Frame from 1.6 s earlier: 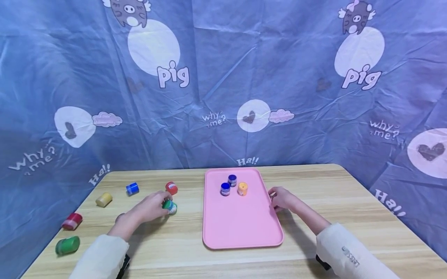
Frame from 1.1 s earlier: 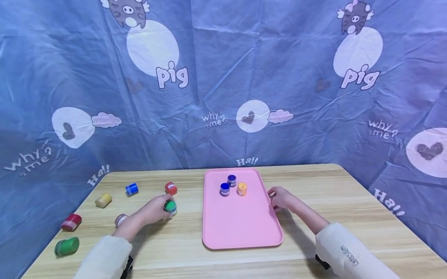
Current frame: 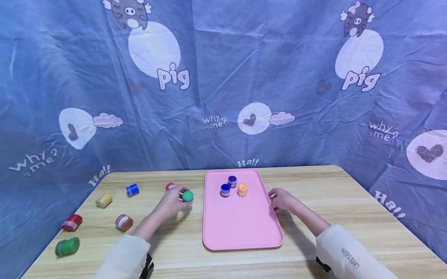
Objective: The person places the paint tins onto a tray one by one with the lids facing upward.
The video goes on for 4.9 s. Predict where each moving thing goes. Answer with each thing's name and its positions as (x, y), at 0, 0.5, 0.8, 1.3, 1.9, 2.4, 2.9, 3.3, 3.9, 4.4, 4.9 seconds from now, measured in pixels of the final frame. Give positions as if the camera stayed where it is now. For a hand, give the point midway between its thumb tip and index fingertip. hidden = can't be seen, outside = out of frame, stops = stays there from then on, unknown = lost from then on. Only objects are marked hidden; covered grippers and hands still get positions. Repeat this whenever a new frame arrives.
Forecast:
bright green paint tin: (187, 198) (202, 194) (208, 193) (212, 196) stops
left hand: (193, 200) (207, 197) (213, 196) (218, 199) (218, 203) (218, 203) (207, 183) (183, 179) (174, 192) stops

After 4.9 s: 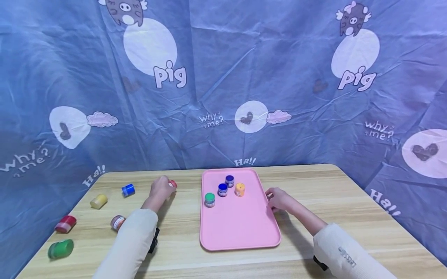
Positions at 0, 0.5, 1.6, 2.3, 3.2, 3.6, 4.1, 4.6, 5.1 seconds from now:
orange-red paint tin: (172, 185) (181, 184) (207, 184) (222, 187) (230, 197) stops
left hand: (174, 190) (183, 186) (211, 188) (227, 191) (234, 200) (236, 201) (235, 200) (235, 200) (229, 188)

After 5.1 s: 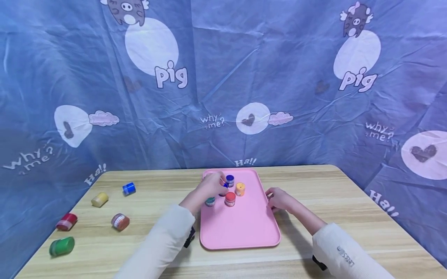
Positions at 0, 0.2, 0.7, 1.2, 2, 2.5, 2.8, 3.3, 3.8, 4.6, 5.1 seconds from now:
brown paint tin: (120, 222) (120, 222) (120, 222) (120, 222) (123, 222) (125, 220) (124, 224) (127, 223) (132, 221) (137, 218) (148, 214)
left hand: (230, 188) (218, 183) (184, 192) (140, 215) (128, 227) (131, 223) (128, 218) (130, 223) (134, 226) (141, 227) (151, 220)

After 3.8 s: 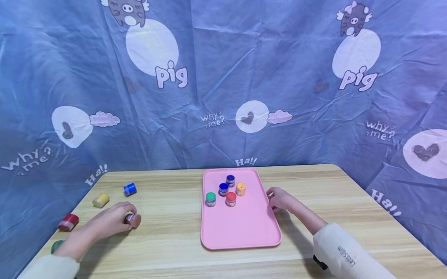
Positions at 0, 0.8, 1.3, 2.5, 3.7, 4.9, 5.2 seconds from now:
brown paint tin: (133, 220) (138, 217) (149, 212) (179, 200) (211, 197) (243, 193) (247, 191)
left hand: (135, 225) (141, 225) (151, 219) (183, 207) (218, 203) (250, 199) (254, 197)

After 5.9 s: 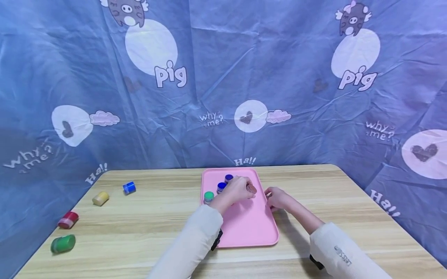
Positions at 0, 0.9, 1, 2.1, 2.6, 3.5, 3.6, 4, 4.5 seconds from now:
left hand: (258, 195) (257, 200) (257, 201) (253, 190) (224, 184) (176, 198) (171, 199) (144, 205) (97, 222)

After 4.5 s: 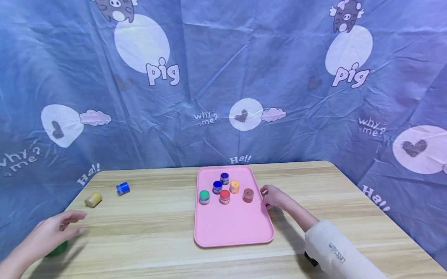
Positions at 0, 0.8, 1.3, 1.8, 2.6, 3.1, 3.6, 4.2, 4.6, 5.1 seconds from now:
dark green paint tin: (57, 249) hidden hidden (73, 240) (78, 238) (80, 235) (91, 229) (104, 222) (116, 218) (135, 213)

